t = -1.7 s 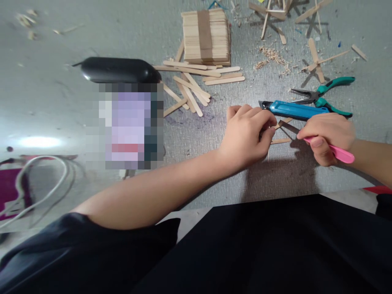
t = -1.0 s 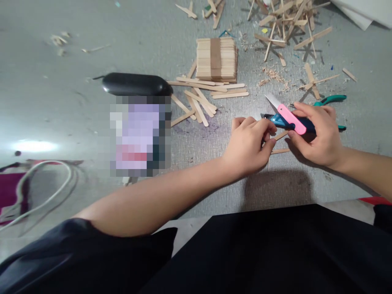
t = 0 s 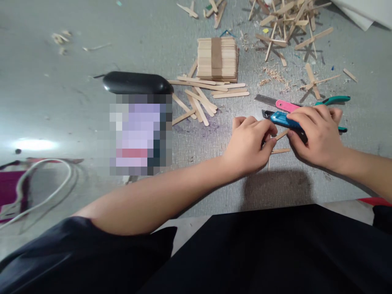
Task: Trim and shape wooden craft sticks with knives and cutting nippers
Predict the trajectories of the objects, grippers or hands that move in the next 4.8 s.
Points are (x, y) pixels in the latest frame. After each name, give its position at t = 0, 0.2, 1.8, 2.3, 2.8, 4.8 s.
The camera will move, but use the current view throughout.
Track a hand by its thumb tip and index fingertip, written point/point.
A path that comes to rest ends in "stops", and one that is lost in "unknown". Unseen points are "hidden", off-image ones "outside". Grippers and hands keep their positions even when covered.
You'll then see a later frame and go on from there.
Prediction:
blue utility knife: (296, 124) (297, 126) (300, 109) (309, 128) (317, 149) (313, 146)
left hand: (272, 139)/(273, 138) (273, 140)/(274, 140) (268, 133)/(268, 136) (263, 136)/(268, 135) (265, 137)/(268, 133) (267, 139)/(271, 132)
right hand: (288, 131)/(286, 120) (287, 131)/(286, 123) (306, 128)/(293, 120) unknown

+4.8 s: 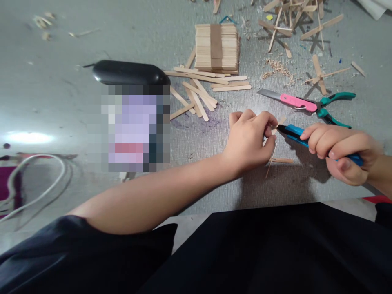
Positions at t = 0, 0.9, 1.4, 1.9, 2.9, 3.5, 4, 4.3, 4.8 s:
left hand: (269, 135)/(274, 128) (274, 135)/(284, 130) (276, 137)/(282, 130) (275, 138)/(283, 128) (276, 138)/(283, 129) (276, 138)/(282, 129) (276, 138)/(283, 127) (275, 138)/(281, 120) (270, 134)/(274, 117)
right hand: (332, 171)/(322, 160) (338, 178)/(331, 175) (339, 181)/(337, 180) (327, 181)/(328, 181) unknown

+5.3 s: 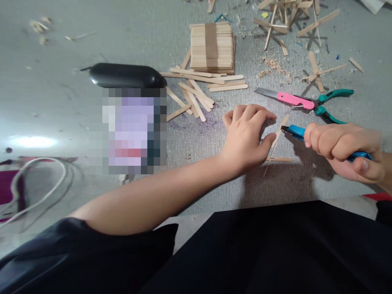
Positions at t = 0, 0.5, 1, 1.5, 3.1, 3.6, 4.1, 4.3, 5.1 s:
blue utility knife: (325, 143) (333, 145) (333, 145) (330, 140) (317, 138) (314, 143) (313, 144) (314, 144) (312, 146)
small wooden craft stick assembly: (281, 130) (283, 138) (284, 138) (282, 133) (274, 122) stops
left hand: (271, 134)/(273, 122) (274, 134)/(276, 127) (274, 135)/(276, 129) (276, 137)/(279, 129) (287, 163)/(304, 157) (288, 160)/(307, 154) (288, 156)/(310, 151) (288, 156)/(311, 150) (282, 153)/(310, 153)
right hand: (362, 180)/(345, 172) (372, 163)/(357, 174) (363, 164)/(353, 172) (361, 149)/(350, 158) (340, 147)/(320, 139) (329, 170)/(311, 147) (327, 181)/(305, 157) (332, 175)/(310, 159) (322, 184)/(306, 162)

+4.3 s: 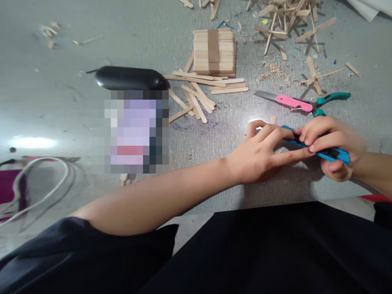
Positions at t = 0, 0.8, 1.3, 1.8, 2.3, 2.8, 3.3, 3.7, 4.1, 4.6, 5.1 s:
blue utility knife: (312, 145) (310, 147) (308, 146) (309, 147) (308, 148) (310, 146) (311, 148) (305, 152) (301, 154) stops
left hand: (287, 157)/(309, 151) (282, 154)/(309, 154) (284, 155)/(307, 154) (283, 155)/(308, 154) (285, 156)/(308, 155) (287, 156)/(300, 146) (282, 146)/(285, 138) (279, 146)/(283, 140) (278, 144)/(281, 141) stops
right hand: (329, 175)/(308, 159) (320, 184)/(304, 162) (320, 186)/(301, 163) (321, 188)/(301, 164) (320, 191)/(301, 164) (320, 175)/(313, 148) (314, 173)/(307, 156) (303, 184)/(295, 174) (298, 184)/(293, 179) stops

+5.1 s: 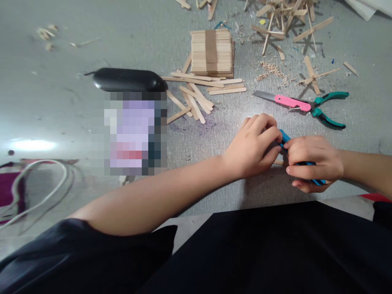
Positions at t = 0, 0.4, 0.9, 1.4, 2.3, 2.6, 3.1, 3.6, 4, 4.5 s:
left hand: (276, 144)/(278, 142) (275, 144)/(278, 143) (275, 144)/(278, 143) (274, 142)/(279, 136) (274, 140)/(281, 135) (276, 140)/(282, 135) (276, 140)/(282, 135) (276, 141)/(282, 135) stops
right hand: (295, 184)/(289, 179) (294, 183)/(289, 180) (294, 184)/(289, 180) (295, 178)/(289, 180) (294, 180)/(288, 179) (292, 180)/(287, 179) (291, 180)/(287, 179) (292, 179)/(288, 180) (288, 181)/(286, 180) (289, 174)/(285, 177)

